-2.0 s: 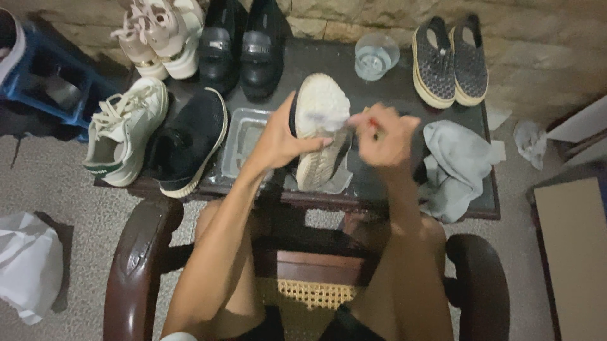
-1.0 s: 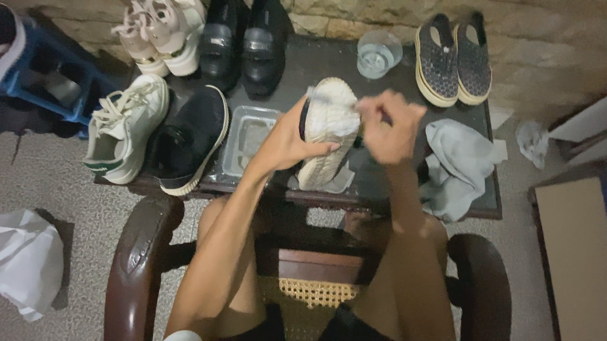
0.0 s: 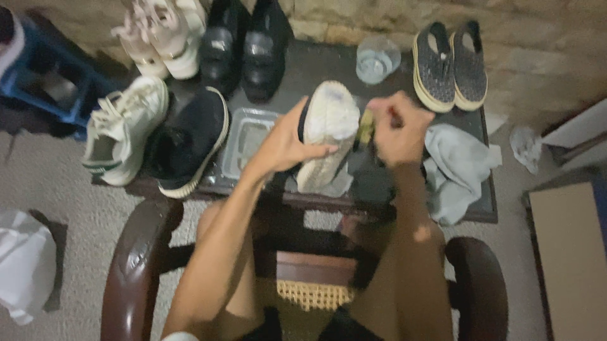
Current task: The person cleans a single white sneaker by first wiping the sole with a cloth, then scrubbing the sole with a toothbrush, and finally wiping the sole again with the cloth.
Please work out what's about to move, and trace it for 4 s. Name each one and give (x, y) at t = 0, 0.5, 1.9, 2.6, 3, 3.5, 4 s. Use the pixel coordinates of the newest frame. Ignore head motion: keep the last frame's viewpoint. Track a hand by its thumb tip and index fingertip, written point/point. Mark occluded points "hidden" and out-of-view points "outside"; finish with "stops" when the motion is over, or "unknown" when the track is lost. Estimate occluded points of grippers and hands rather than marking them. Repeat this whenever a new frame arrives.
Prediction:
red-handled toothbrush: (372, 108) (380, 110) (371, 114) (372, 122) (366, 119) (372, 111) (369, 106)
left hand: (334, 150)/(324, 101) (336, 150)/(322, 97) (343, 154)/(337, 104) (329, 144)/(314, 94) (336, 145)/(319, 97) stops
right hand: (375, 102)/(375, 108) (386, 102)/(391, 118) (375, 108)/(383, 120) (374, 117)/(383, 128) (373, 114)/(378, 125) (377, 105)/(380, 115) (378, 101)/(381, 113)

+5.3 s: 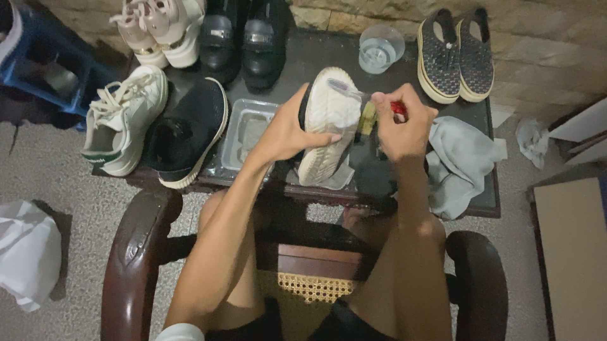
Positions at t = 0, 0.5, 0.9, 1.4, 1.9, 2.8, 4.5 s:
black sneaker with white sole: (328, 125) (324, 123) (326, 123) (330, 128) (326, 128) (306, 111) (295, 106)
red-handled toothbrush: (371, 99) (363, 104) (369, 95) (373, 96) (374, 100) (396, 107) (391, 129)
small dark grey cloth: (338, 176) (338, 176) (338, 176) (338, 176) (338, 176) (338, 176) (339, 144)
left hand: (337, 138)/(329, 92) (333, 137)/(323, 82) (334, 139)/(324, 89) (337, 143)/(331, 94) (334, 141)/(328, 96) (319, 118)/(297, 73) (305, 119)/(278, 64)
right hand: (380, 94)/(387, 106) (366, 96)/(373, 108) (373, 90)/(381, 103) (376, 89)/(385, 106) (380, 93)/(383, 108) (404, 110)/(397, 110) (358, 122)/(365, 121)

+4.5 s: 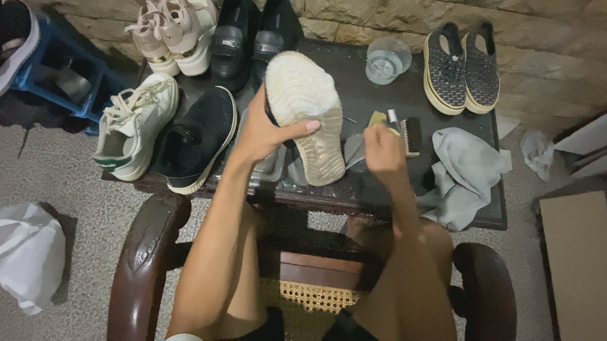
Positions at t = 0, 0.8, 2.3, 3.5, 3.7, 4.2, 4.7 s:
black sneaker with white sole: (305, 117) (322, 136) (317, 173) (343, 139) (338, 137) (338, 140) (335, 134)
small dark grey cloth: (349, 155) (353, 113) (336, 118) (382, 135) (382, 133) (381, 120) (368, 128)
left hand: (315, 130)/(290, 76) (341, 146)/(335, 96) (347, 148)/(343, 116) (351, 154)/(353, 106) (344, 152)/(346, 104) (348, 154)/(352, 109) (346, 142)/(347, 100)
right hand: (365, 133)/(373, 132) (351, 128)/(361, 102) (324, 128)/(321, 95) (397, 107)/(402, 101) (414, 111)/(418, 101) (374, 108)/(394, 82) (361, 126)/(354, 101)

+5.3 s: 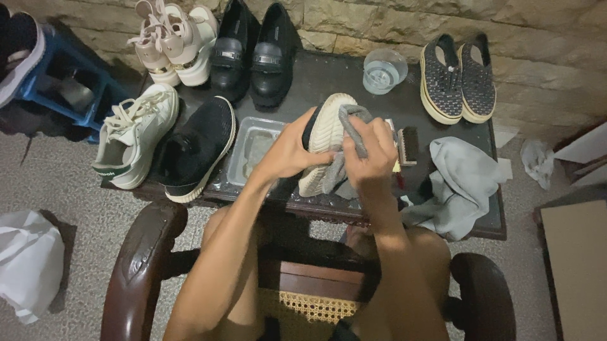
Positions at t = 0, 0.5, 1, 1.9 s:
small dark grey cloth: (345, 147) (346, 149) (344, 159) (341, 159)

